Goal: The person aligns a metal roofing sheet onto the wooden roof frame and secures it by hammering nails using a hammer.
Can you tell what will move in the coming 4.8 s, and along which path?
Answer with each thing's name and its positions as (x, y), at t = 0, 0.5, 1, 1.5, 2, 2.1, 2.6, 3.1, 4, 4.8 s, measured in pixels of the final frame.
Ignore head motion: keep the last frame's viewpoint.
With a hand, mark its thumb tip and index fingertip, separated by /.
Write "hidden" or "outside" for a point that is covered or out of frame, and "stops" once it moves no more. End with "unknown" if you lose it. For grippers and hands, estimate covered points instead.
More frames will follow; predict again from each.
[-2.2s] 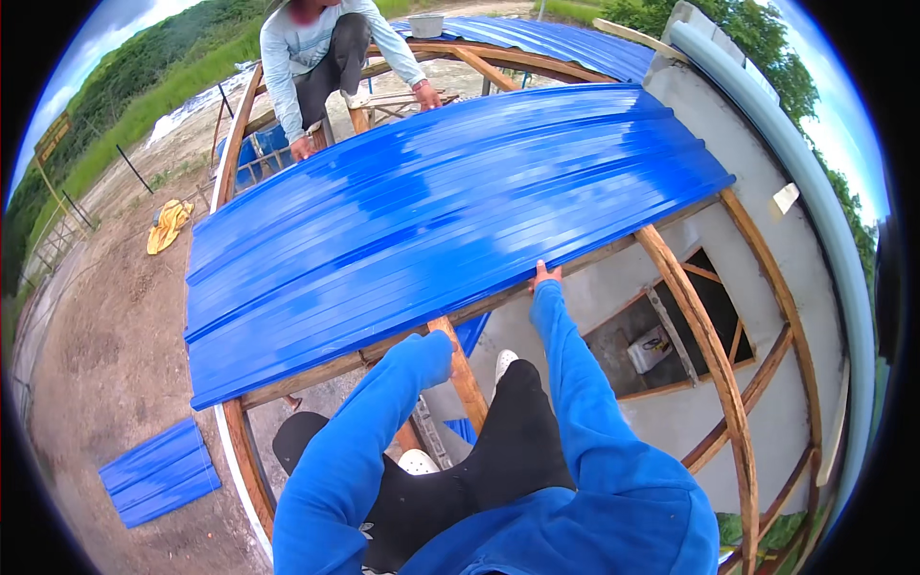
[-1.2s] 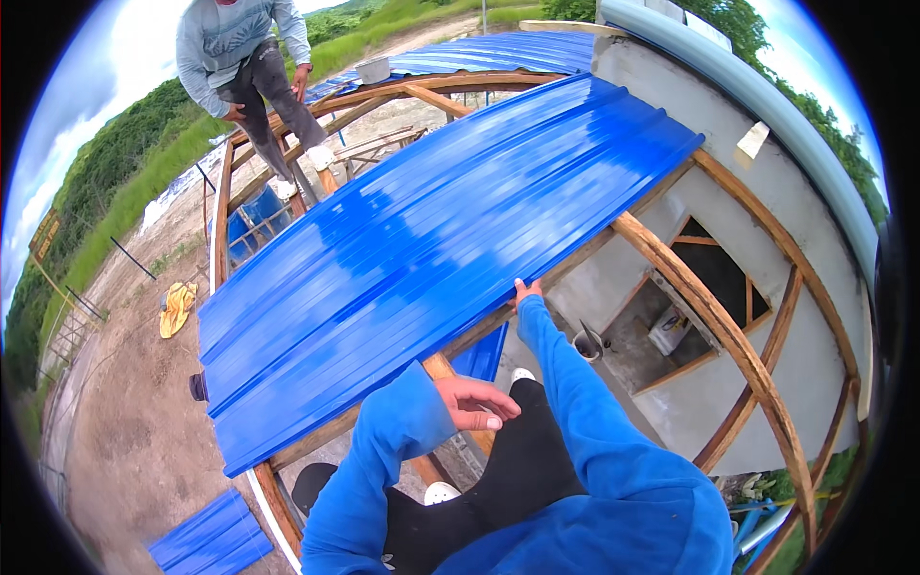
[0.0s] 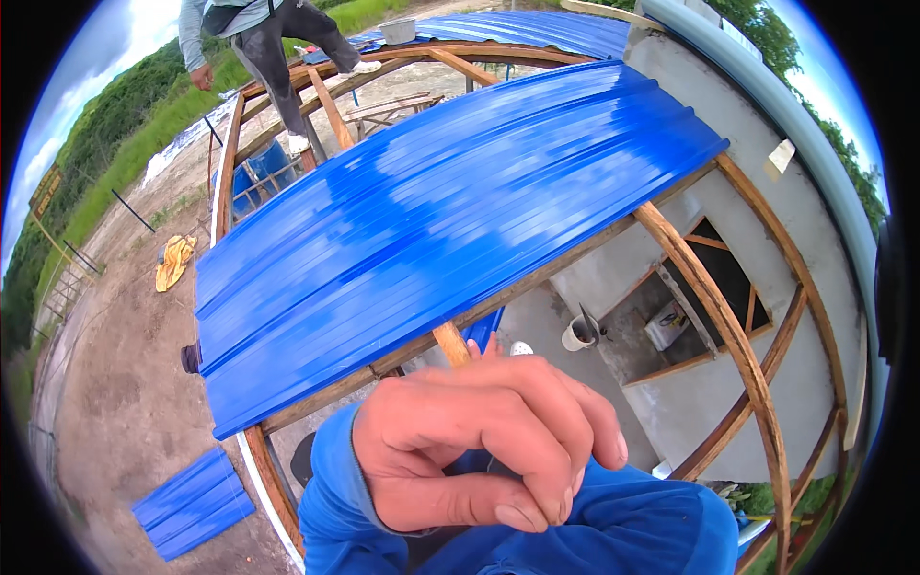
large blue metal roofing sheet: (448, 223) (448, 223) (479, 204) (490, 202) (496, 200) (495, 200) (497, 201) (488, 204) (475, 204) (424, 221)
left hand: (513, 523)/(558, 510) (381, 326)/(371, 304) (396, 334)/(386, 316) (404, 339)/(392, 320) (410, 344)/(400, 323) (412, 343)/(403, 325) (417, 346)/(407, 326) (406, 344)/(396, 325) (418, 349)/(409, 329) (438, 356)/(429, 337)
right hand: (467, 341)/(494, 330) (444, 368)/(468, 343) unknown

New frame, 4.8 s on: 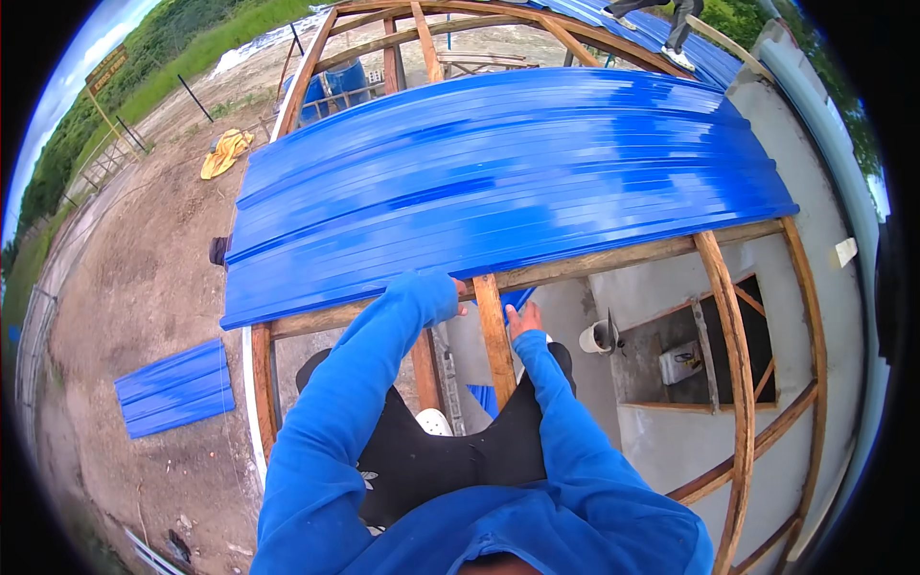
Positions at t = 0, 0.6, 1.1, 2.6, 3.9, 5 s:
large blue metal roofing sheet: (496, 175) (442, 188) (517, 179) (531, 181) (531, 179) (440, 190)
left hand: (463, 313)/(459, 291) (464, 319)/(453, 309) (466, 319)/(459, 298) stops
right hand: (509, 310)/(529, 301) (487, 317)/(500, 306) (476, 320)/(493, 310) (472, 320)/(492, 310) unknown

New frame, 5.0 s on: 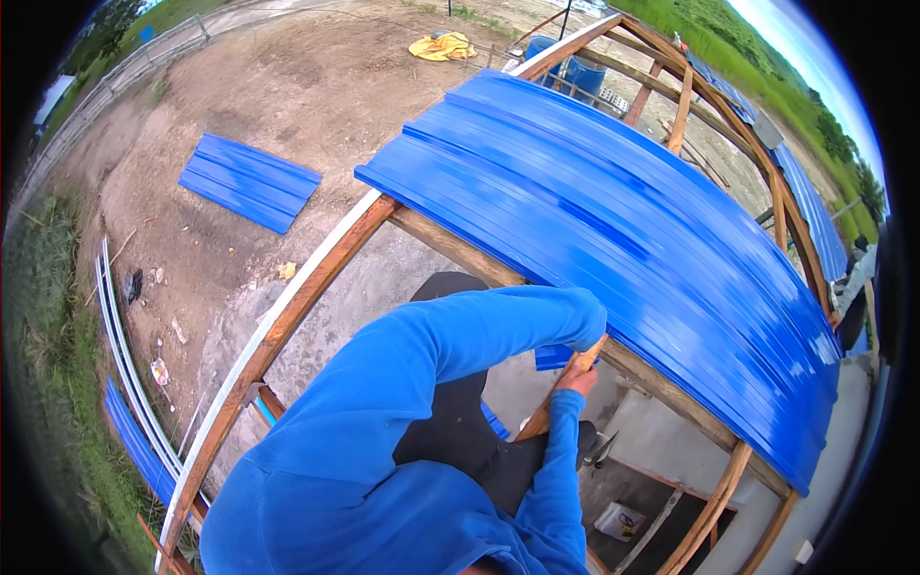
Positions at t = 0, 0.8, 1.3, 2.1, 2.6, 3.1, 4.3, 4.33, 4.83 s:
large blue metal roofing sheet: (640, 244) (634, 242) (638, 241) (680, 265) (702, 302) (708, 313) (702, 305) stops
left hand: (574, 345)/(578, 335) (578, 344)/(580, 335) (574, 342)/(578, 332) (571, 342)/(581, 325) (574, 343)/(579, 325) (572, 331)/(579, 312) (566, 337)/(575, 318) (567, 339)/(577, 319) (561, 340)/(569, 320)
right hand: (577, 359)/(592, 364) (578, 360)/(592, 365) (577, 361)/(592, 364) (559, 353)/(576, 357) (564, 356)/(574, 362) (802, 402)/(808, 397) (541, 363)/(576, 362) stops

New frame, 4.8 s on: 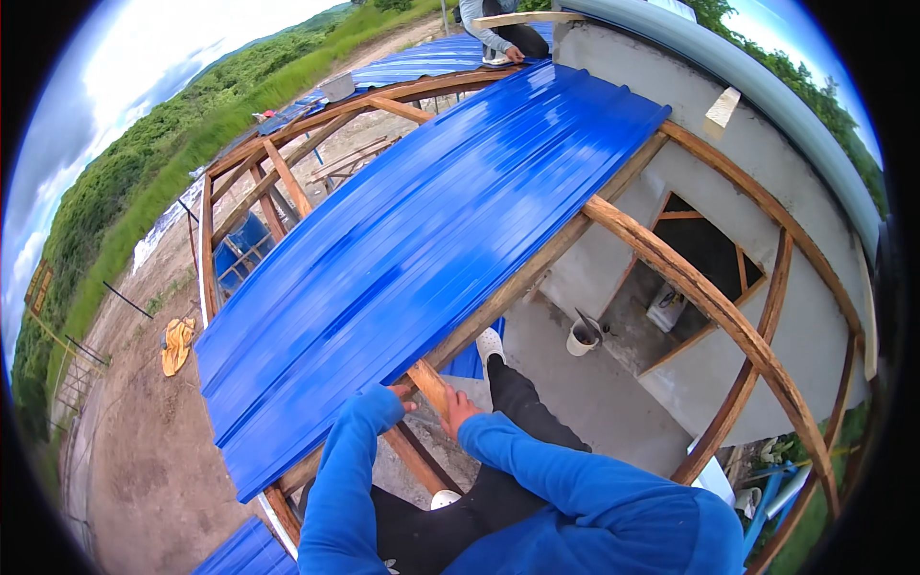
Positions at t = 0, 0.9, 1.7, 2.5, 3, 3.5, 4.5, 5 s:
large blue metal roofing sheet: (420, 253) (425, 253) (423, 255) (420, 257) (418, 255) (370, 271) (382, 274) (382, 274)
left hand: (414, 405)/(403, 389) (420, 405)/(412, 386) (425, 402)/(417, 384) (423, 403)/(415, 386) (421, 401)/(412, 381) (391, 387)/(388, 371) (297, 574)/(289, 566) outside
right hand: (443, 421)/(451, 386) (441, 423)/(449, 389) (442, 425)/(449, 388) (447, 423)/(454, 387) (441, 424)/(451, 387) (648, 422)/(652, 413) (493, 365)/(496, 353) (449, 382)/(462, 378)

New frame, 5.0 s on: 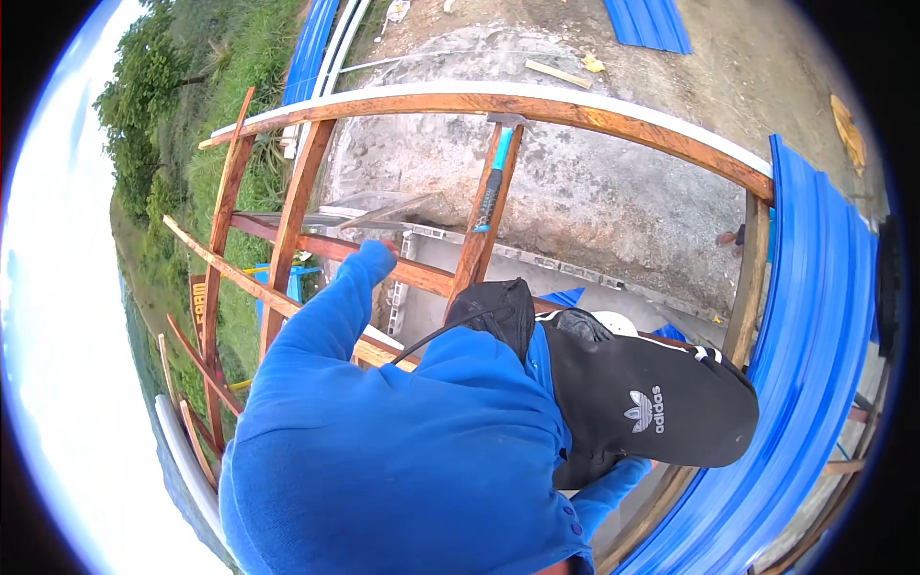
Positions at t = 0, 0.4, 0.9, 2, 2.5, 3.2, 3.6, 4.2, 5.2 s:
claw hammer with teal and black handle: (494, 175) (494, 175) (494, 175) (494, 175) (494, 175) (494, 175) (530, 171) (565, 146) outside
left hand: (403, 251)/(403, 250) (466, 307)/(464, 311) (463, 282)/(460, 262) (595, 133)/(587, 102) (791, 391)/(807, 381) (481, 120)/(460, 104) (479, 182)/(476, 190) (558, 120)/(550, 125) (627, 523)/(639, 514)
right hand: (669, 427)/(658, 427) (679, 427)/(668, 428) (672, 438)/(662, 436) (662, 407)/(655, 426) (674, 421)/(666, 448) (663, 446)/(656, 460) (670, 438)/(667, 450) (672, 411)/(671, 438) (631, 555)/(640, 542)

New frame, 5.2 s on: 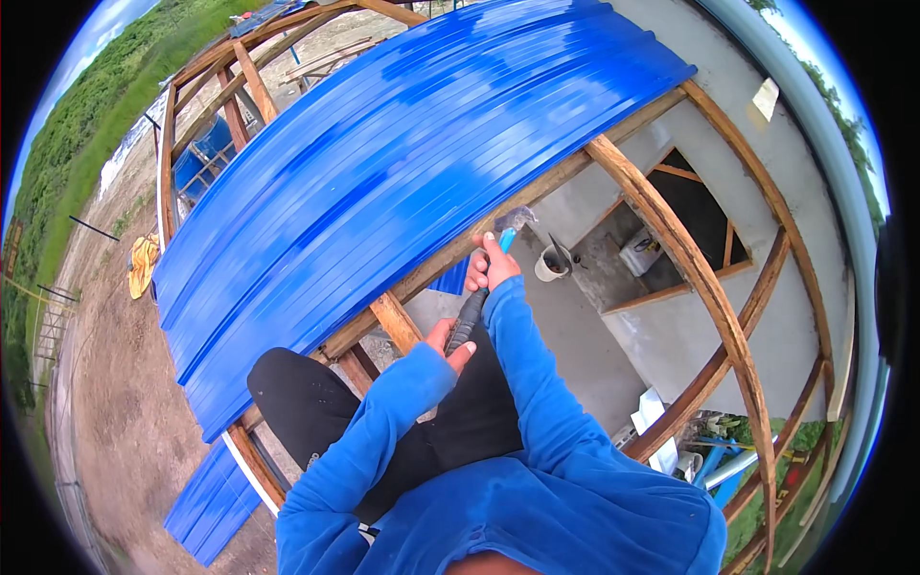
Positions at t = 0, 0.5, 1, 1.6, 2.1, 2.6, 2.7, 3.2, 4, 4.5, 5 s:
large blue metal roofing sheet: (395, 180) (387, 175) (345, 203) (386, 173) stops
claw hammer with teal and black handle: (484, 280) (504, 250) (490, 245) (495, 254) (489, 261) (508, 272) (507, 271) (515, 282) (518, 255) (456, 200) (375, 211)
roofing nail: hidden hidden hidden hidden (475, 86) (475, 86) (475, 83) (379, 111) (291, 201) stops
left hand: (463, 342)/(452, 325) (419, 294)/(409, 269) (422, 299)/(412, 287) (428, 296)/(424, 273) (435, 137)/(433, 125) (490, 105)/(493, 102) (489, 102)/(491, 98) (411, 129)/(412, 129) (314, 205)/(314, 203) stops
right hand: (487, 238)/(472, 245) (523, 212)/(526, 225) (514, 209)/(518, 225) (515, 225)/(519, 233) (513, 231)/(521, 242) (523, 245)/(531, 252) (522, 245)/(529, 252) (533, 239)/(545, 245) (533, 217)/(546, 234) (467, 193)/(465, 191) (382, 224)/(394, 221)

